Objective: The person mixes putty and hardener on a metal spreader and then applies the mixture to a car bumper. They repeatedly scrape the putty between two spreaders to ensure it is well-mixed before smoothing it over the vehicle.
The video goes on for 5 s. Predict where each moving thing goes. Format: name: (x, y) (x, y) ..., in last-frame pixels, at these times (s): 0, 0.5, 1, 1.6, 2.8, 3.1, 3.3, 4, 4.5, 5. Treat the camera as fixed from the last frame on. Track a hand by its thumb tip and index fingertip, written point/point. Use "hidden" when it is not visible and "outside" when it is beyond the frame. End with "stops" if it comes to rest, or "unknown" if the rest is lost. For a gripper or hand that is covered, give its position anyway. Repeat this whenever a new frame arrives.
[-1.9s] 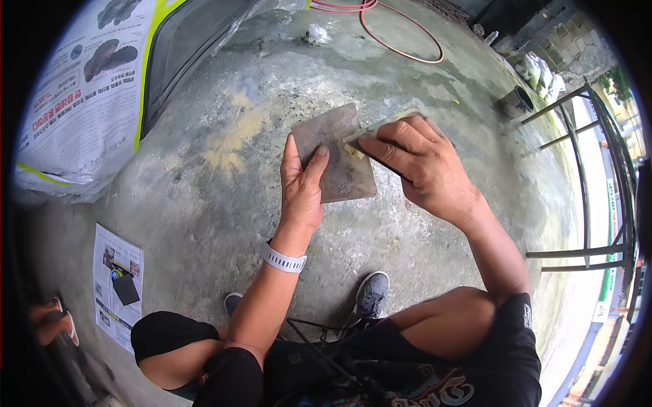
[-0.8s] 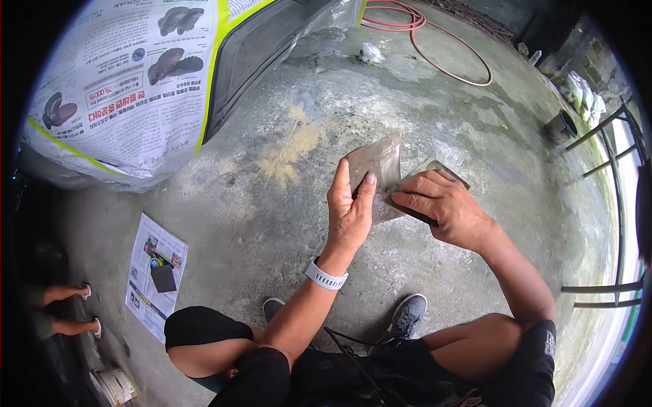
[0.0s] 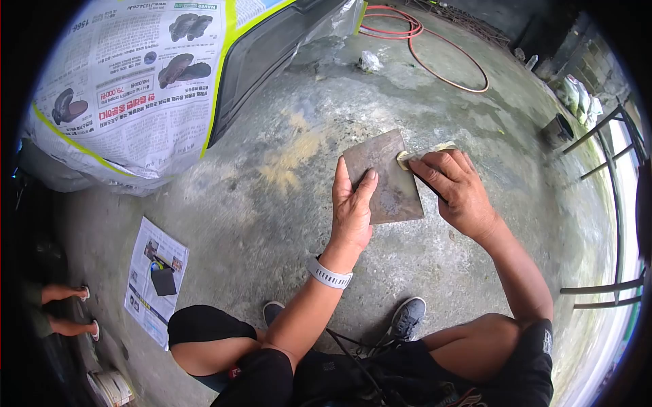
putty-smeared metal spreader: (434, 170) (434, 164) (417, 180) (423, 178) (446, 163) (427, 170) (419, 191) (426, 165) (424, 174) (436, 161)
left hand: (374, 167)/(362, 144) (369, 168)/(364, 148) (373, 170)/(367, 146) (368, 168)/(366, 148) (365, 169)/(361, 146) (382, 175)/(377, 154) (370, 175)/(364, 155) (362, 169)/(361, 148) stops
right hand: (435, 184)/(414, 162) (431, 187)/(412, 168) (415, 203)/(391, 177) (419, 205)/(401, 186) (441, 178)/(422, 158) (424, 185)/(407, 162) (415, 208)/(395, 185) (422, 186)/(407, 169) (430, 188)/(405, 165) (436, 179)/(415, 160)

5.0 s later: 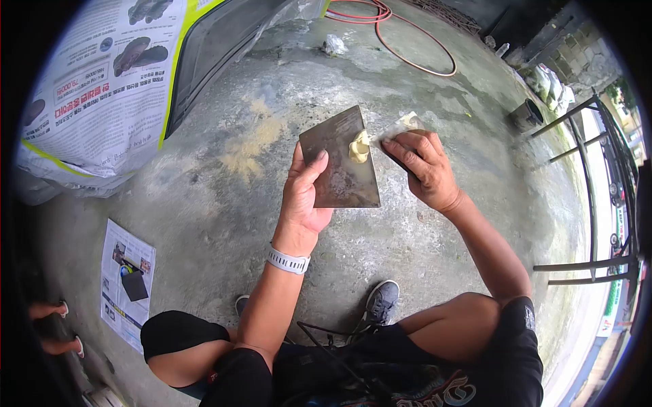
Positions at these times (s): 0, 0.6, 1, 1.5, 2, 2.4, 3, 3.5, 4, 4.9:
dark metal putty spreader: (341, 161) (308, 148) (296, 155) (263, 129) (261, 144) (272, 142) (232, 221) (233, 218) (237, 219) (239, 225)
putty-smeared metal spreader: (405, 140) (366, 171) (325, 134) (337, 86) (304, 107) (327, 111) (244, 13) (232, 15) (240, 23) (246, 19)
left hand: (327, 148)/(321, 128) (301, 145)/(292, 121) (281, 144)/(282, 126) (253, 115)/(262, 98) (249, 134)/(248, 122) (261, 132)/(258, 121) (218, 206)/(213, 191) (220, 207)/(215, 190) (223, 207)/(218, 192) (226, 211)/(218, 199)
right hand: (405, 159)/(383, 140) (368, 186)/(334, 173) (327, 166)/(295, 148) (349, 110)/(308, 88) (315, 126)/(285, 122) (336, 129)/(307, 122) (242, 40)/(221, 23) (231, 42)/(210, 25) (240, 50)/(219, 35) (242, 50)/(223, 35)

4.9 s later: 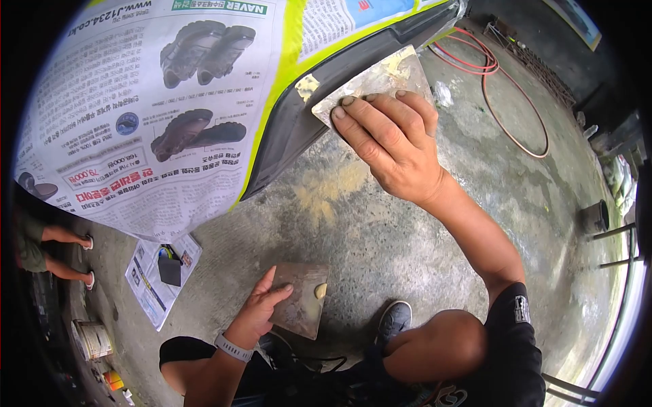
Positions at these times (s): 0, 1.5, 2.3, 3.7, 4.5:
dark metal putty spreader: (298, 298) (300, 304) (299, 304) (303, 277) (302, 262)
putty-smeared metal spreader: (375, 94) (361, 97) (360, 87) (354, 236) (380, 234)
left hand: (290, 285)/(284, 261) (293, 291)/(292, 266) (292, 291)/(290, 266) (294, 269)/(294, 248) (290, 251)/(290, 222)
right hand: (359, 138)/(337, 112) (341, 131)/(323, 112) (340, 119)/(320, 100) (352, 266)/(344, 245) (381, 257)/(367, 239)

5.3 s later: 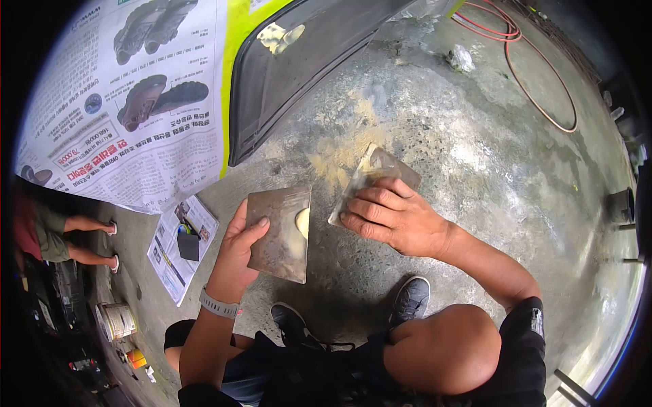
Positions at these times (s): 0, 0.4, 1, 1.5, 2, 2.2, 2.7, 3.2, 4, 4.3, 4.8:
dark metal putty spreader: (279, 233) (283, 265) (287, 266) (291, 266) (293, 266) (294, 267) (294, 271) (291, 276) stops
putty-smeared metal spreader: (373, 188) (358, 58) (340, 53) (344, 52) (340, 67) (348, 82) (344, 58) (339, 60) (338, 45) (335, 58) (358, 57)
left hand: (269, 219)/(269, 189) (273, 253)/(272, 226) (279, 253)/(280, 229) (284, 253)/(284, 230) (284, 253)/(285, 230) (286, 253)/(287, 230) (285, 256)/(286, 233) (280, 260)/(281, 236) stops
right hand: (372, 224)/(342, 215) (337, 103)/(306, 79) (323, 92)/(294, 71) (326, 97)/(297, 75) (320, 103)/(296, 88) (334, 117)/(308, 100) (312, 101)/(292, 57) (310, 111)/(276, 75) (312, 94)/(282, 63) (314, 106)/(284, 78) (336, 105)/(303, 74)

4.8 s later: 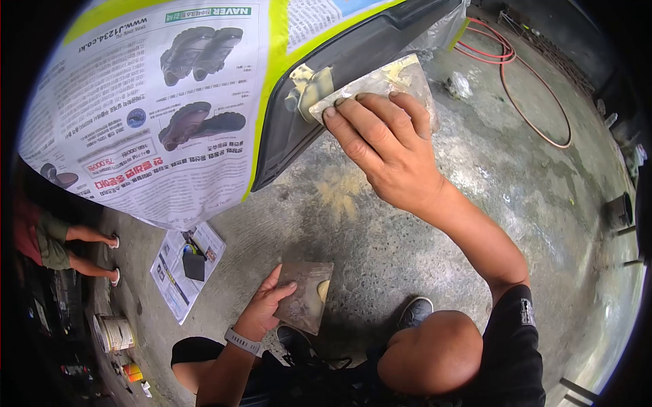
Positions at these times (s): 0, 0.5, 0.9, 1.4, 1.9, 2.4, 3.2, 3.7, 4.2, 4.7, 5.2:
dark metal putty spreader: (304, 296) (303, 295) (302, 298) (305, 299) (305, 298) (305, 299) (307, 298) (307, 297) (304, 293) (318, 269) (318, 273)
putty-smeared metal spreader: (377, 100) (410, 178) (378, 133) (349, 107) (353, 114) (351, 114) (355, 107) (356, 100) (368, 147) (346, 248) (350, 256)
left hand: (295, 283)/(293, 258) (296, 284)/(296, 261) (296, 288)/(297, 269) (299, 287)/(301, 270) (299, 287)/(301, 269) (300, 287)/(301, 269) (300, 286)/(302, 269) (300, 287)/(303, 268) (296, 281)/(298, 263) (308, 259)/(308, 239) (310, 263)/(309, 241)
right hand: (356, 141)/(331, 113) (409, 189)/(407, 149) (354, 162)/(345, 146) (327, 134)/(315, 126) (326, 141)/(319, 131) (320, 140)/(317, 136) (328, 133)/(321, 125) (328, 125)/(323, 115) (349, 173)/(346, 158) (344, 294)/(336, 258) (347, 292)/(341, 259)

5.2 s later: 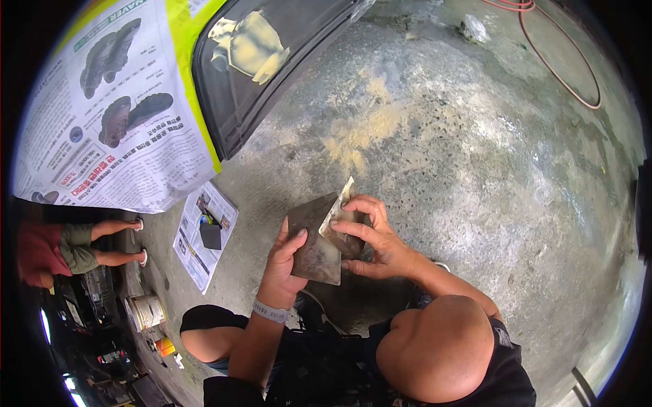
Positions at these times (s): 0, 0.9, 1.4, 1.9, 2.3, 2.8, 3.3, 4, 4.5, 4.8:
dark metal putty spreader: (314, 240) (294, 240) (278, 252) (291, 253) (293, 252) (293, 253) (292, 257) (292, 263) (293, 260) (295, 257)
putty-smeared metal spreader: (344, 222) (356, 213) (321, 94) (300, 81) (323, 82) (326, 110) (308, 144) (342, 144) (332, 70) (325, 67)
left hand: (305, 230)/(304, 205) (280, 227)/(279, 195) (269, 242)/(268, 219) (283, 242)/(285, 219) stops
right hand: (345, 262)/(332, 227) (371, 254)/(340, 237) (305, 143)/(288, 122) (283, 128)/(269, 109) (305, 133)/(293, 111) (321, 161)/(297, 123) (309, 174)/(277, 95) (341, 191)/(305, 143) (318, 120)/(307, 88) (311, 115)/(299, 86)

